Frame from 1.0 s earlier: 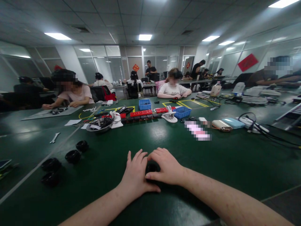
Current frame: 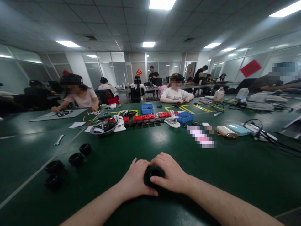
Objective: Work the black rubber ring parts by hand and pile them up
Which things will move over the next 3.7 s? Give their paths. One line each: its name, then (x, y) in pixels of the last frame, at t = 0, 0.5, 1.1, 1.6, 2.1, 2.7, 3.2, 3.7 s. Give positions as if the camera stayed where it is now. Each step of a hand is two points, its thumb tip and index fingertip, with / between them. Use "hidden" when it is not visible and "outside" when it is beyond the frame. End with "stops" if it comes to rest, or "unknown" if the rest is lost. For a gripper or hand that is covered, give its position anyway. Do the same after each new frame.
left hand: (156, 197)/(154, 167) (153, 187)/(154, 177) (162, 201)/(156, 165) (156, 193)/(159, 173) (158, 194)/(154, 165) (156, 186)/(158, 175) (159, 191)/(154, 162) (154, 187)/(160, 174)
right hand: (149, 181)/(151, 169) (154, 183)/(150, 174) (150, 180)/(153, 166) (154, 183)/(151, 176) (152, 181)/(150, 167) (156, 182)/(150, 176) (151, 181)/(152, 166) (156, 182)/(150, 178)

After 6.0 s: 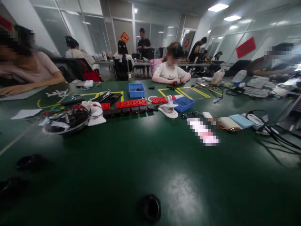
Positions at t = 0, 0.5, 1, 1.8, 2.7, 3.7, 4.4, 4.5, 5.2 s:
black ring nut: (151, 207) (151, 207) (151, 207) (143, 196) (148, 206) (147, 209) (149, 210) (148, 208) (145, 211)
black threaded ring body: (151, 211) (151, 211) (151, 211) (145, 204) (147, 214) (147, 213) (148, 213) (147, 211) (147, 215)

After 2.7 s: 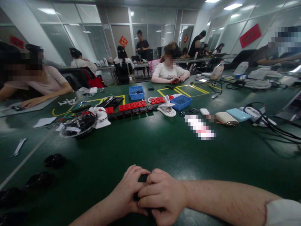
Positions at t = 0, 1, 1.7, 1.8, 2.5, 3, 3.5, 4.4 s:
black ring nut: (146, 200) (146, 201) (147, 200) (146, 198) (144, 199) (143, 198) (144, 199) (144, 206)
black threaded ring body: (146, 206) (146, 205) (146, 204) (146, 203) (145, 205) (143, 201) (143, 203) (145, 213)
left hand: (150, 219)/(154, 190) (147, 211)/(148, 191) outside/(148, 180) (151, 219)/(145, 187) (146, 225)/(143, 177) (145, 212)/(144, 193) (146, 220)/(146, 183) (144, 224)/(148, 197)
right hand: (152, 214)/(141, 208) (144, 215)/(138, 205) outside/(139, 195) outside/(140, 197) outside/(132, 200) (138, 215)/(135, 201) outside/(132, 197) outside/(138, 225)

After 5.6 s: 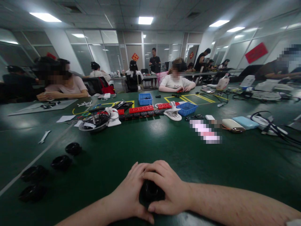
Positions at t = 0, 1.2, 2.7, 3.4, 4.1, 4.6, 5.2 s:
black ring nut: (152, 190) (163, 165) (164, 165) (198, 165) (238, 165) (236, 141) (221, 148)
black threaded ring body: (151, 193) (142, 171) (219, 152) stops
left hand: (152, 220)/(156, 169) (145, 187)/(137, 153) (146, 181)/(138, 153) (146, 181)/(138, 153) (146, 180)/(138, 153) (142, 165)/(140, 176) (144, 168)/(138, 179)
right hand: (149, 216)/(140, 178) (158, 177)/(151, 151) (216, 153)/(216, 143) (155, 181)/(154, 159) (233, 165)/(230, 156) (231, 141)/(237, 137) (219, 151)/(221, 140)

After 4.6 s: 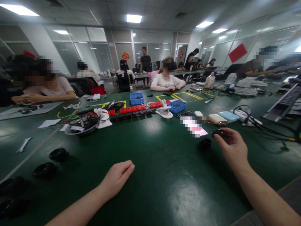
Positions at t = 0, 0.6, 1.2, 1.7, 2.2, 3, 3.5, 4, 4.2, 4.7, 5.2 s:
black ring nut: (219, 134) (207, 141) (205, 142) stops
black ring fitting with nut: (59, 155) (59, 155) (59, 155) (59, 155) (90, 158) (137, 162) (138, 171) (133, 184) (133, 187) (136, 185) (135, 186)
left hand: (133, 164)/(131, 176) (135, 167)/(129, 179) (137, 173)/(131, 181) (81, 145)/(79, 139) unknown
right hand: (215, 134)/(220, 130) (205, 144)/(207, 134) (210, 139)/(214, 130) (153, 180)/(146, 167) (150, 174)/(145, 165) (155, 162)/(150, 156) (129, 184)/(136, 169) (140, 191)/(124, 205) (133, 202)/(119, 186) (132, 197)/(136, 181) (140, 190)/(125, 193)

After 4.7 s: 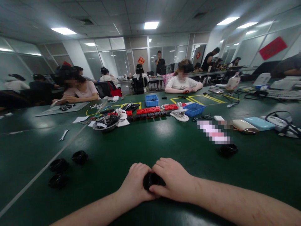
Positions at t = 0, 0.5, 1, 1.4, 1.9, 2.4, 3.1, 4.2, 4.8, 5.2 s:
black ring fitting with nut: (153, 181) (152, 182) (158, 182) (157, 175) (157, 164) (156, 160) (160, 169) (158, 165) (158, 162) (158, 165)
left hand: (159, 198)/(152, 179) (153, 199)/(161, 177) (148, 197)/(165, 179) (157, 183)/(157, 172) (154, 169)/(155, 158) (159, 169)/(157, 159) (155, 175)/(168, 167) (155, 170)/(166, 167) (165, 168)/(159, 156) (154, 167)/(164, 162)
right hand: (151, 191)/(154, 177) (159, 185)/(146, 185) (165, 199)/(151, 176) (157, 190)/(156, 173) (158, 179)/(154, 159) (156, 174)/(156, 163) (162, 179)/(158, 167) (160, 173)/(155, 164) (155, 176)/(156, 160) (157, 174)/(154, 162)

